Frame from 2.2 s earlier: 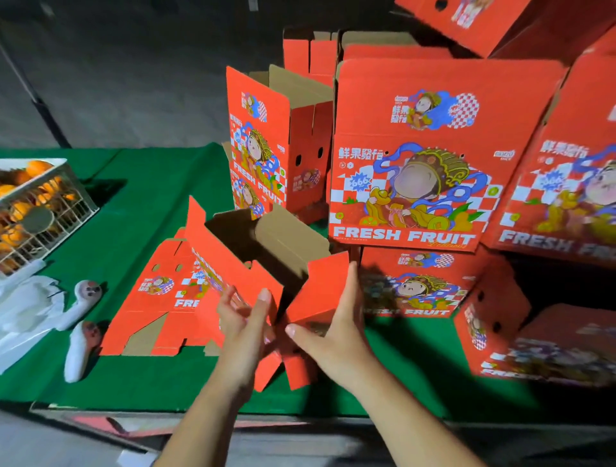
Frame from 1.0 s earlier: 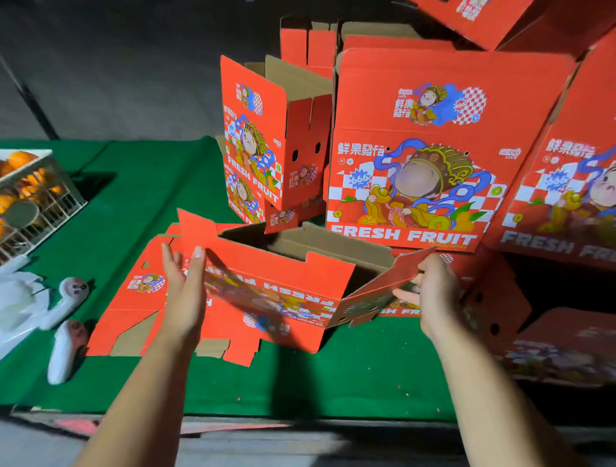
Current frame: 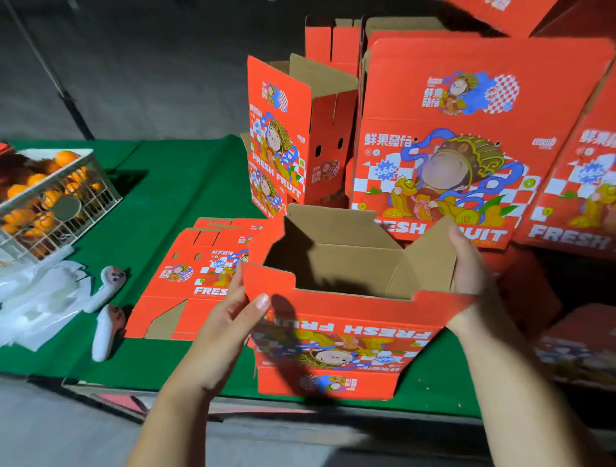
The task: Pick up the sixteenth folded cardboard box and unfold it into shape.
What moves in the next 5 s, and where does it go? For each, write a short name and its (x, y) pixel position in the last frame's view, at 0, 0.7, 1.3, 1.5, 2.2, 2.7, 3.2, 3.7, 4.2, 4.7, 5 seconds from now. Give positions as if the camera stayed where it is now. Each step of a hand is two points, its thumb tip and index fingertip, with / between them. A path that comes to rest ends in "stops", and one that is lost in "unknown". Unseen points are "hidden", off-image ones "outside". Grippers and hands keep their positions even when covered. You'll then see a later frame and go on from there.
red Fresh Fruit cardboard box: (346, 308) (321, 311) (321, 318) (324, 317) (328, 308) (314, 321) (317, 303) (316, 311) (302, 314) (317, 309) (319, 309)
left hand: (270, 300)/(280, 278) (264, 285)/(249, 272) (250, 289)/(232, 270) (247, 284)/(232, 270) (285, 293)/(241, 248) (264, 286)/(250, 246) (296, 278)/(289, 248) (291, 264)/(271, 270) (286, 310)/(278, 257) (277, 224)/(264, 245) (302, 286)/(273, 225)
right hand: (448, 229)/(434, 225) (375, 306)/(370, 298) (375, 348)/(364, 326) (389, 372)/(372, 341) (402, 310)/(440, 264) (363, 325)/(357, 279) (342, 304)/(339, 263) (385, 280)/(382, 263) (353, 305)/(368, 271) (382, 315)/(379, 286) (372, 309)/(377, 278)

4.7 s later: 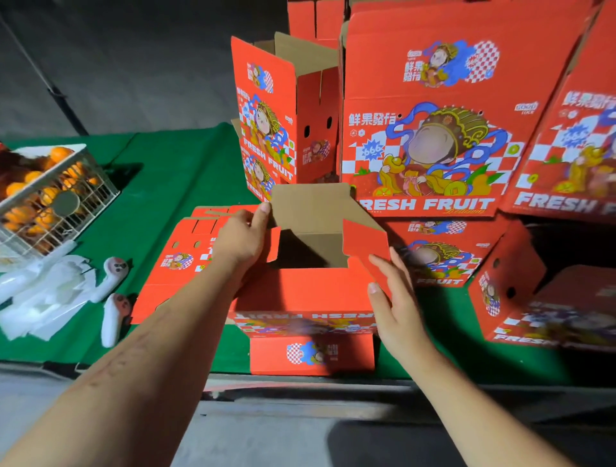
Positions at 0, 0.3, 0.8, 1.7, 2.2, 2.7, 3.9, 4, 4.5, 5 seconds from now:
red Fresh Fruit cardboard box: (310, 284) (311, 285) (311, 285) (295, 285) (281, 291) (281, 185) (266, 184) (264, 183) (239, 171) (260, 170)
open red Fresh Fruit carton: (284, 111) (284, 111) (284, 111) (284, 111) (284, 111) (284, 111) (289, 86) (288, 85) (296, 95) (285, 89)
open red Fresh Fruit carton: (260, 179) (260, 179) (260, 179) (260, 179) (260, 179) (260, 179) (245, 116) (245, 114) (257, 127) (246, 117)
left hand: (268, 205)/(257, 227) (294, 263)/(264, 206) (278, 268)/(269, 249) (205, 279)/(214, 255) (243, 312)/(221, 304) (266, 207)/(247, 213) (246, 180)/(234, 178) (243, 180)/(231, 178) (225, 172)/(218, 171) (241, 170)/(229, 166)
right hand: (372, 286)/(369, 259) (363, 282)/(367, 252) (344, 240)/(362, 216) (366, 253)/(355, 255) (347, 288)/(351, 265) (415, 166)/(388, 196) (308, 164)/(296, 168) (307, 163)/(296, 168) (304, 165)/(304, 169) (306, 159)/(298, 156)

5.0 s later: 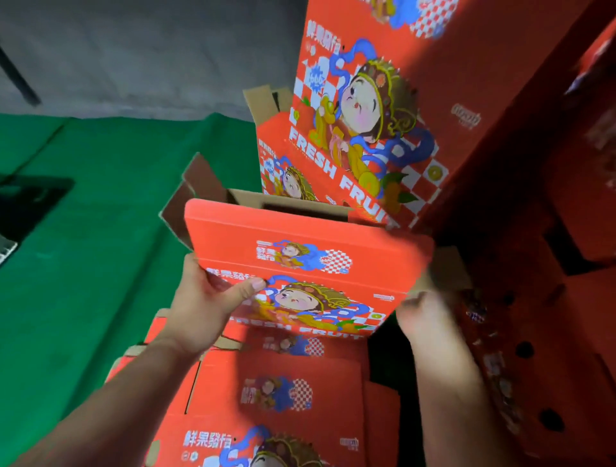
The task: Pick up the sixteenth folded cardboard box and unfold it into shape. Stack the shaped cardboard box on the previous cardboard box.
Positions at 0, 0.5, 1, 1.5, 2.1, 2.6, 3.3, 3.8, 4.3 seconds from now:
red Fresh Fruit cardboard box: (300, 270) (314, 224) (331, 215) (338, 227) stops
red Fresh Fruit cardboard box: (255, 419) (255, 419) (255, 419) (255, 419) (254, 449) outside outside outside outside
open red Fresh Fruit carton: (404, 101) (346, 75) (336, 37) stops
open red Fresh Fruit carton: (294, 173) (285, 143) (271, 135) stops
left hand: (262, 283)/(232, 257) (288, 236)/(258, 225) (308, 260)/(273, 247) outside outside outside unknown
right hand: (414, 266)/(406, 267) (412, 172)/(435, 169) (348, 298)/(358, 271) outside outside outside unknown

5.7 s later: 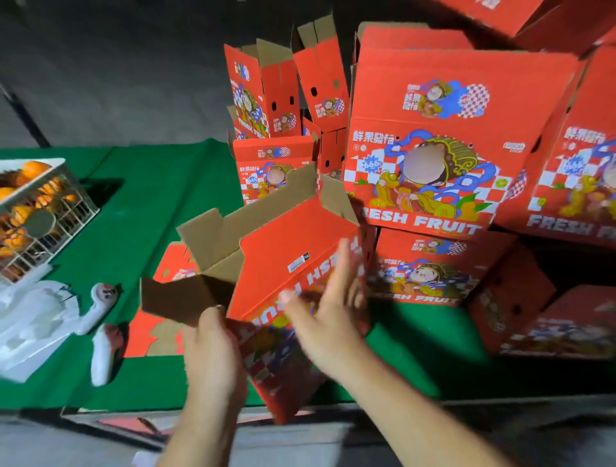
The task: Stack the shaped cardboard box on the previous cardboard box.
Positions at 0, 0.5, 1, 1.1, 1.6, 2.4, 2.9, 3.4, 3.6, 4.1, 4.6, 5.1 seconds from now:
red Fresh Fruit cardboard box: (279, 284) (320, 247) (337, 254) (334, 256) (308, 301) (342, 286) (326, 284) (329, 287) (333, 289) (331, 285) (321, 284) (325, 299)
left hand: (217, 308)/(240, 315) (303, 284)/(307, 258) (265, 225)/(239, 210) (263, 229)/(252, 215) (277, 306)/(213, 271) (275, 297)/(286, 286) (264, 274)/(255, 299) (280, 279)/(231, 237) (276, 285)/(279, 236) (300, 269)/(293, 247) (309, 240)/(298, 205) (310, 275)/(285, 238)
right hand: (282, 291)/(339, 238) (347, 264)/(340, 276) (456, 218)/(438, 221) (456, 215)/(441, 213) (395, 202)/(400, 205) (455, 211)/(425, 211) (422, 254)/(408, 246) (391, 275)/(422, 230) (396, 281)/(396, 223) (396, 277)/(387, 232) (377, 285)/(365, 267) (337, 281)/(364, 248)

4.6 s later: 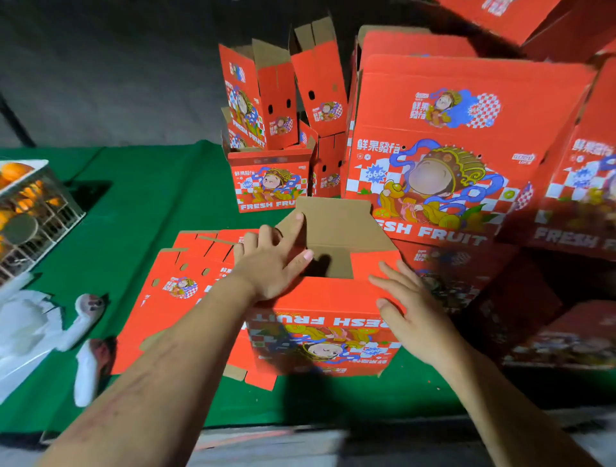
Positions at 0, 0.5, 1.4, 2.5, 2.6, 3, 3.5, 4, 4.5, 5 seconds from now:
red Fresh Fruit cardboard box: (322, 299) (329, 312) (260, 273) (263, 124) (272, 89) (284, 103) (297, 119) (273, 178) (269, 99) (266, 109)
left hand: (310, 252)/(298, 214) (311, 290)/(284, 249) (168, 310)/(147, 260) (225, 166)/(205, 147) (238, 130)/(220, 103) (251, 132)/(244, 130) (256, 140)/(234, 133) (236, 151)/(231, 152) (230, 95)/(222, 86) (251, 119)/(248, 110)
right hand: (381, 300)/(368, 280) (340, 295)/(366, 259) (326, 269)/(319, 270) (291, 146)/(322, 129) (284, 122)/(311, 102) (282, 130)/(284, 124) (296, 136)/(330, 130) (296, 130)/(323, 131) (288, 82)/(315, 68) (279, 119)/(289, 101)

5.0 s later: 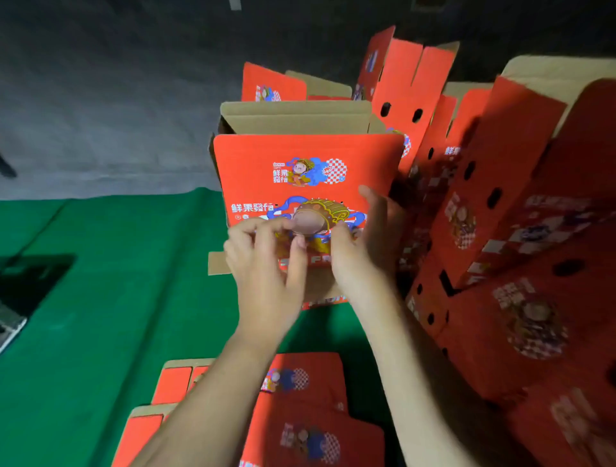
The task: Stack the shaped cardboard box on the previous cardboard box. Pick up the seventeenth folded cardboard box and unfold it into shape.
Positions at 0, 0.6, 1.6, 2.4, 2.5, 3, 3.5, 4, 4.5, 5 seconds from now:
red Fresh Fruit cardboard box: (284, 438) outside outside outside outside outside hidden outside hidden outside
left hand: (295, 237)/(289, 220) (281, 456)/(283, 432) outside outside outside outside outside unknown
right hand: (343, 228)/(361, 191) (303, 439)/(308, 389) outside outside outside outside unknown

